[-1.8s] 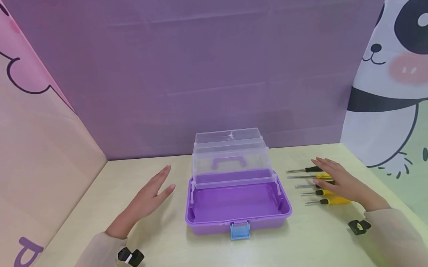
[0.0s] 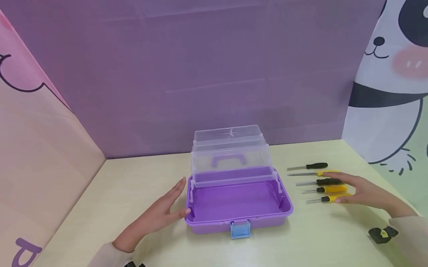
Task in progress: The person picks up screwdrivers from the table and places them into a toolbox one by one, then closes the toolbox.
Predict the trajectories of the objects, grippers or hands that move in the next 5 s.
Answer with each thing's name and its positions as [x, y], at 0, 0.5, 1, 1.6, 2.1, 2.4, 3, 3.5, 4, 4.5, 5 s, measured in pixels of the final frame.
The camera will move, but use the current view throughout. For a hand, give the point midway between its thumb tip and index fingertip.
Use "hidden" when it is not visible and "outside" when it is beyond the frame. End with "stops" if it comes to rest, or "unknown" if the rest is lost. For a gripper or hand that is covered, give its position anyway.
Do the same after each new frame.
right hand: [319, 186] [323, 190] [328, 193] [335, 193] [333, 193] stops

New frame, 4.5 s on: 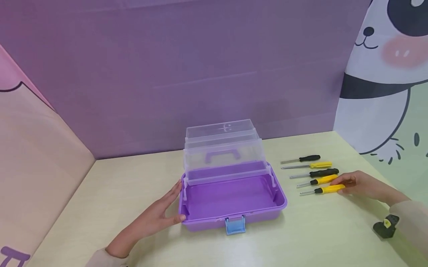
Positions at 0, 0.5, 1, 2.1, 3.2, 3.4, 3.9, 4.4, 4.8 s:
yellow screwdriver with black collar: [324, 191] [323, 190] [322, 190] [316, 177] [301, 172] [299, 171] [293, 169] [285, 168] [279, 167]
right hand: [324, 188] [325, 189] [325, 189] [322, 177] [307, 171] [304, 171] [300, 168] [291, 166] [285, 165]

